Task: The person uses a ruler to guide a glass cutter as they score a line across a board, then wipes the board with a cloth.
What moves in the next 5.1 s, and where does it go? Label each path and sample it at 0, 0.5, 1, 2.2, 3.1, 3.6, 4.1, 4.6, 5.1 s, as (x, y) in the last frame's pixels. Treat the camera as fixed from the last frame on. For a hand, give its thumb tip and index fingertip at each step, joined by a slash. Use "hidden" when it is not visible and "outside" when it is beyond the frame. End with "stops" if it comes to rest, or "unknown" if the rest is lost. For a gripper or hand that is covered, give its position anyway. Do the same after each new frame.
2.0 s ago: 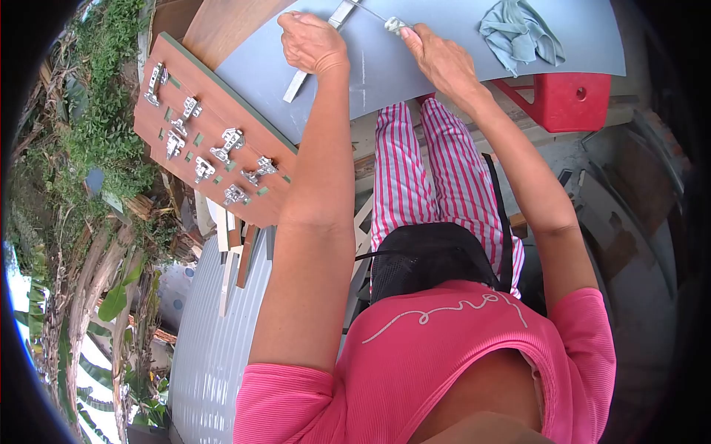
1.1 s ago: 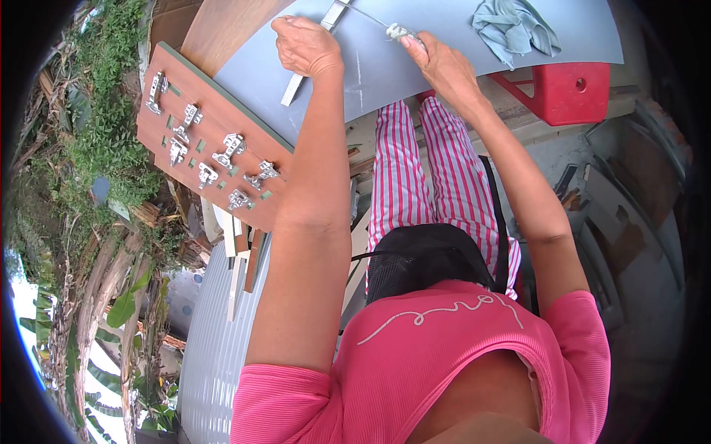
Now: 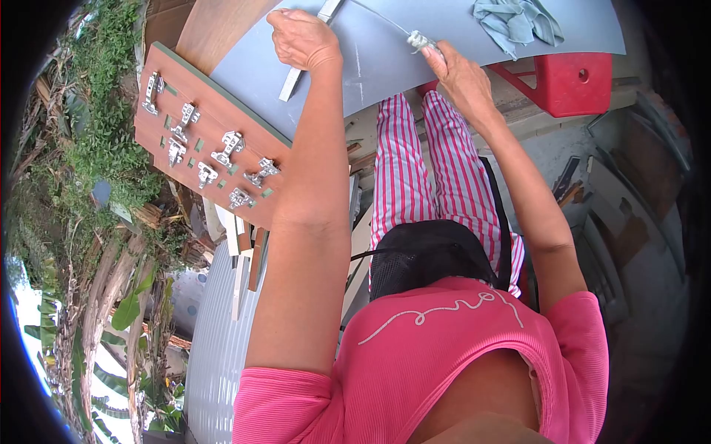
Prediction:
thin saw blade with cloth-wrapped handle: (414, 39) (425, 45) (436, 52) (411, 34) (409, 34) (414, 36) (403, 27) (397, 24) (486, 86)
right hand: (423, 51)/(436, 54) (432, 57)/(444, 56) (440, 63)/(452, 63) (423, 49)/(436, 48) (418, 47)/(435, 54) (424, 49)/(438, 52) (418, 42)/(432, 45) (415, 41)/(428, 44) (497, 105)/(500, 105)

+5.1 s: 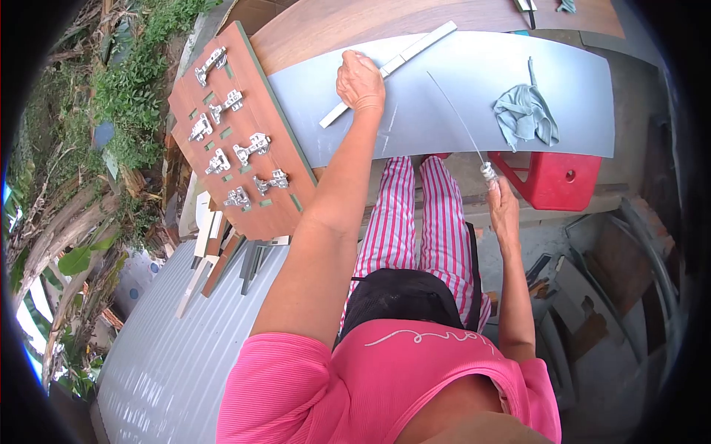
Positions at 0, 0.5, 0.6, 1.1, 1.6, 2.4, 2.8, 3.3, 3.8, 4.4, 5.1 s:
thin saw blade with cloth-wrapped handle: (485, 166) (472, 156) (466, 152) (448, 130) (446, 126) (448, 125) (441, 114) (417, 89) (430, 104) (430, 105) (421, 95)
long silver ruler-like metal bar: (389, 68) (380, 73) (382, 71) (405, 60) stops
left hand: (358, 56)/(355, 58) (352, 97)/(337, 87) (363, 102)/(349, 88) (368, 77)/(354, 65) (372, 61)/(341, 55) (373, 67)/(345, 56) unknown
right hand: (489, 182)/(492, 184) (469, 177)/(479, 168) (462, 171)/(473, 163) (449, 149)/(459, 145) (448, 144)/(459, 140) (450, 141)/(463, 137) (447, 134)/(459, 131) (427, 111)/(439, 108) (437, 123)/(448, 120) (435, 122)/(447, 119) (428, 116)/(440, 113)

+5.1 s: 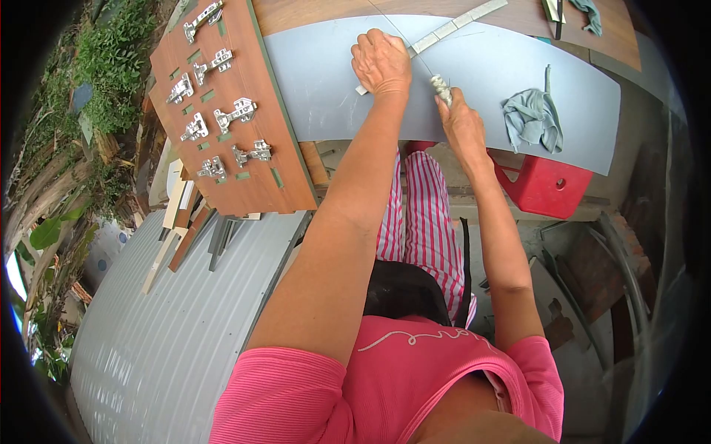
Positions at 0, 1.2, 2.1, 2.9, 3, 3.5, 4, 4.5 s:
thin saw blade with cloth-wrapped handle: (435, 80) (445, 93) (454, 107) (448, 94) (455, 106) (451, 99) (446, 92) (449, 92)
right hand: (440, 102)/(452, 101) (448, 115)/(460, 114) (453, 125)/(465, 125) (449, 115)/(460, 116) (453, 124)/(464, 125) (452, 119)/(464, 120) (447, 112)/(458, 114) (451, 116)/(465, 110)

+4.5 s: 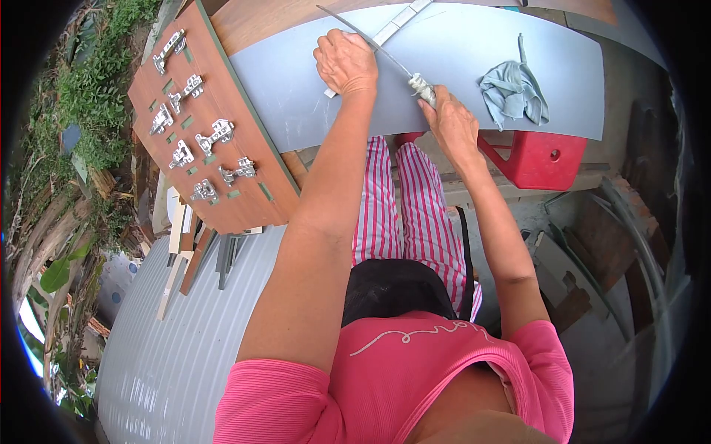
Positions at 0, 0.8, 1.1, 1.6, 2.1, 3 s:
crumpled light blue cloth: (513, 92) (509, 91) (506, 97) (515, 61) (486, 105) (272, 115)
left hand: (349, 36)/(342, 41) (339, 30)/(333, 38) (261, 47)/(316, 34) (432, 49)/(493, 84) (480, 166)/(481, 145) (293, 147)/(282, 121)
right hand: (424, 104)/(438, 96) (504, 91)/(514, 72) (518, 95)/(520, 78) (514, 78)/(508, 60) (494, 113)/(485, 105) (442, 120)/(437, 114)

